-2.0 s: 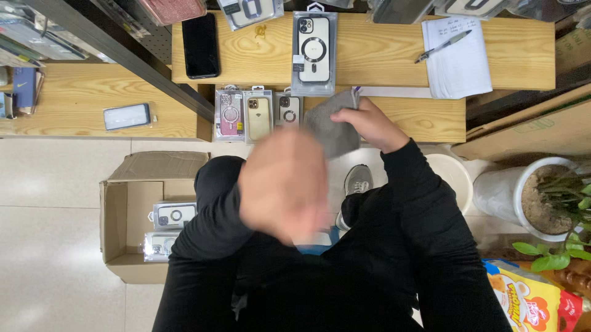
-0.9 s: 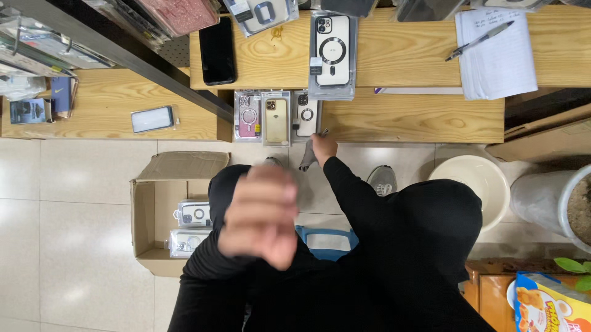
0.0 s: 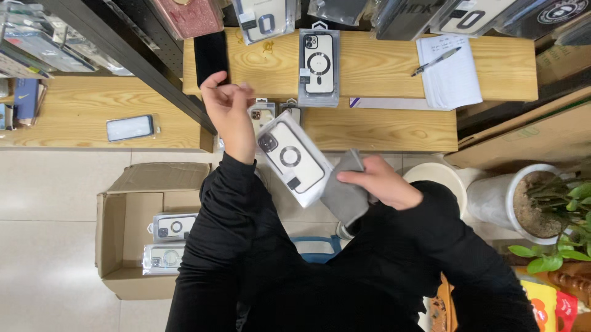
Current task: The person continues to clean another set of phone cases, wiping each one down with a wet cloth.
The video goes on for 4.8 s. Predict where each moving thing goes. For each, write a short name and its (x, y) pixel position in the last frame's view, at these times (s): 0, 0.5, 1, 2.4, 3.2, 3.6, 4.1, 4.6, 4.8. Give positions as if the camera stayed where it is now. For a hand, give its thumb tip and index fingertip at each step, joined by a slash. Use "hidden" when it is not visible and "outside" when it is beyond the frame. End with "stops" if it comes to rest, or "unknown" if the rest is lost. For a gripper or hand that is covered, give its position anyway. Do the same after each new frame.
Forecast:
gray cleaning cloth: (344, 192) (339, 167) (363, 150) (358, 132) (369, 153) (381, 154) (378, 159) (386, 151) (389, 151)
black-rimmed phone case in IRIS package: (292, 159) (296, 111) (316, 144) (352, 162) (350, 129) (359, 138) (355, 134) (364, 145) (370, 156)
left hand: (245, 90)/(226, 81) (277, 110)/(312, 91) (283, 138)/(327, 119) (336, 145)/(358, 128) (360, 165)/(337, 99) (357, 175)/(357, 117) (352, 165)/(354, 115) (352, 185)/(362, 125) (353, 196)/(367, 144)
right hand: (337, 178)/(338, 176) (344, 152)/(344, 155) (377, 144)/(371, 133) (330, 182)/(342, 133) (383, 169)/(375, 148) (398, 167)/(369, 127) (398, 161)/(368, 129) (409, 163)/(367, 133) (407, 167)/(365, 143)

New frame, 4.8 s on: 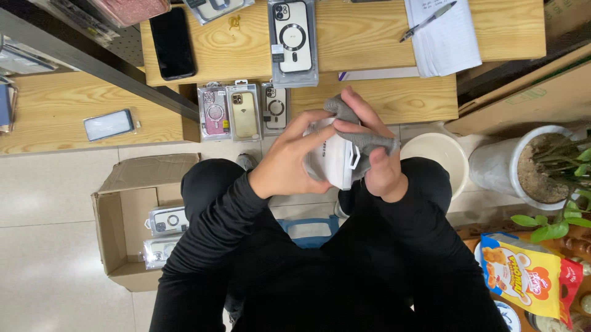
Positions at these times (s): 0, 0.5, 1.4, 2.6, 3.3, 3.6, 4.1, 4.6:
gray cleaning cloth: (364, 138) (365, 125) (367, 143) (357, 134) (333, 153) (340, 143) (335, 138) (326, 153)
black-rimmed phone case in IRIS package: (331, 155) (327, 161) (328, 158) (305, 133) (263, 110) (280, 127) (270, 128) (268, 123)
left hand: (333, 186)/(342, 129) (328, 193)/(342, 133) (338, 189)/(330, 127) (324, 160)/(321, 115) (292, 125)/(261, 93) (305, 136)/(299, 120) (299, 136)/(298, 115) (295, 133)/(289, 106)
right hand: (383, 157)/(337, 129) (391, 119)/(358, 106) (414, 153)/(374, 116) (370, 156)/(355, 116) (353, 168)/(330, 131) (337, 157)/(335, 118) (332, 152)/(331, 120) (322, 165)/(322, 134)

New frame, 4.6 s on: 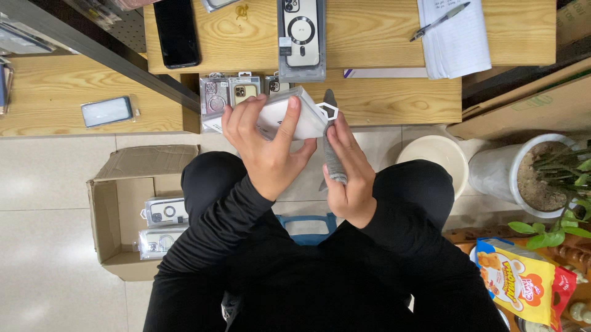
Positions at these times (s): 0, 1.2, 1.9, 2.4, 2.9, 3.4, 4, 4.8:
gray cleaning cloth: (333, 152) (342, 119) (358, 137) (341, 122) (355, 129) (363, 126) (337, 127) (317, 172)
black-rimmed phone case in IRIS package: (275, 118) (288, 131) (289, 109) (291, 130) (296, 129) (314, 153) (317, 172) (237, 91)
left hand: (302, 130)/(299, 103) (335, 157)/(314, 102) (319, 137)/(280, 76) (337, 159)/(316, 102) (272, 115)/(297, 88) (279, 122)/(321, 122) (308, 138)/(332, 141) (180, 77)/(242, 59)
right hand: (329, 165)/(331, 133) (337, 154)/(330, 122) (379, 123)/(369, 118) (342, 156)/(332, 118) (391, 117)/(374, 116) (386, 141)/(363, 103) (310, 183)/(305, 131) (346, 171)/(312, 151)

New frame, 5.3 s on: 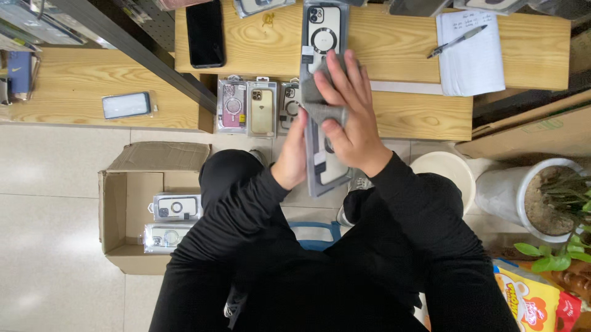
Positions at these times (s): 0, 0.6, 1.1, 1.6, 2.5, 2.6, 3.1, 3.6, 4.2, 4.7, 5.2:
gray cleaning cloth: (325, 94) (311, 135) (319, 144) (315, 145) (321, 154) (329, 147) (364, 127) (384, 96) (355, 179) (391, 99) (346, 151)
black-rimmed phone case in IRIS package: (328, 140) (304, 105) (266, 67) (297, 92) (254, 78) (260, 81) (293, 98) (337, 135) (284, 88) (344, 136) (288, 88)
left hand: (303, 112)/(333, 101) (264, 74)/(321, 73) (217, 50)/(267, 36) (249, 82)/(303, 74) (214, 94)/(235, 55) (217, 102)/(231, 57) (239, 97)/(283, 55) (309, 83)/(326, 68) (247, 59)/(272, 51) (311, 85)/(326, 103) (238, 51)/(262, 51)
right hand: (326, 131)/(321, 81) (292, 181)/(279, 145) (330, 164)/(316, 141) (298, 192)/(296, 150) (340, 173)/(337, 151) (343, 157)/(331, 130) (387, 120)/(363, 96) (394, 132)/(376, 89) (390, 183)/(366, 164) (398, 134)/(392, 89) (361, 162)/(336, 133)

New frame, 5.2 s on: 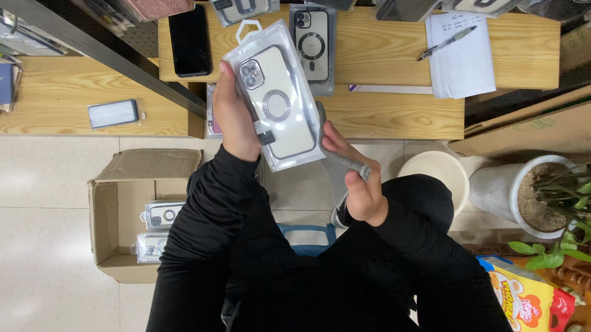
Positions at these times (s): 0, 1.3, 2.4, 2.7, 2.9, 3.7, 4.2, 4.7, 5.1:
gray cleaning cloth: (336, 164) (381, 121) (306, 168) (351, 135) (372, 122) (295, 158) (328, 177) (315, 154) (324, 140)
black-rimmed phone case in IRIS package: (276, 100) (323, 112) (271, 90) (287, 101) (322, 124) (276, 100) (251, 96) (274, 113) (259, 98)
left hand: (223, 64)/(248, 63) (345, 125)/(319, 76) (259, 65)/(247, 49) (296, 87)/(267, 55) (340, 122)/(310, 78) (260, 70)/(265, 67) (207, 66)/(250, 67) (231, 88)/(283, 93) (203, 86)/(260, 73)
right hand: (351, 176)/(326, 145) (391, 149)/(382, 103) (319, 200)/(297, 175) (400, 128)/(365, 113) (389, 150)/(368, 105) (301, 204)/(283, 170) (350, 181)/(331, 175) (295, 204)/(289, 163) (337, 143)/(337, 134)

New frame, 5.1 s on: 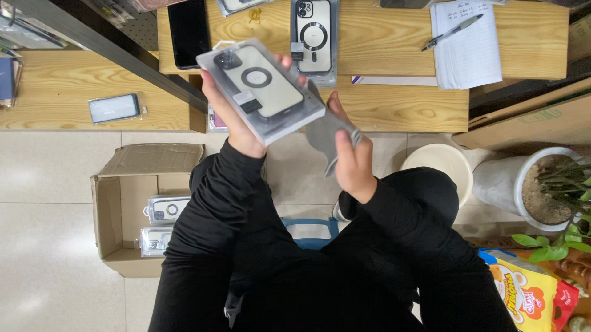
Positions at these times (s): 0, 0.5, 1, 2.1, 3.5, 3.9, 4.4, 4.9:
gray cleaning cloth: (327, 132) (331, 114) (377, 85) (297, 174) (295, 168) (367, 116) (321, 122) (307, 146)
black-rimmed phone case in IRIS package: (261, 89) (289, 89) (315, 113) (292, 106) (280, 97) (288, 101) (306, 120) (266, 90)
left hand: (204, 76)/(262, 62) (278, 74)/(251, 48) (286, 82)/(325, 67) (239, 69)/(304, 46) (224, 61)/(289, 42) (241, 67)/(299, 53) (260, 71)/(311, 61) (209, 55)/(276, 43)
right hand: (340, 135)/(340, 126) (326, 145)/(329, 120) (369, 137)/(367, 86) (290, 218)/(270, 189) (290, 217)/(267, 186) (419, 118)/(387, 100) (316, 180)/(298, 137) (318, 198)/(295, 157)

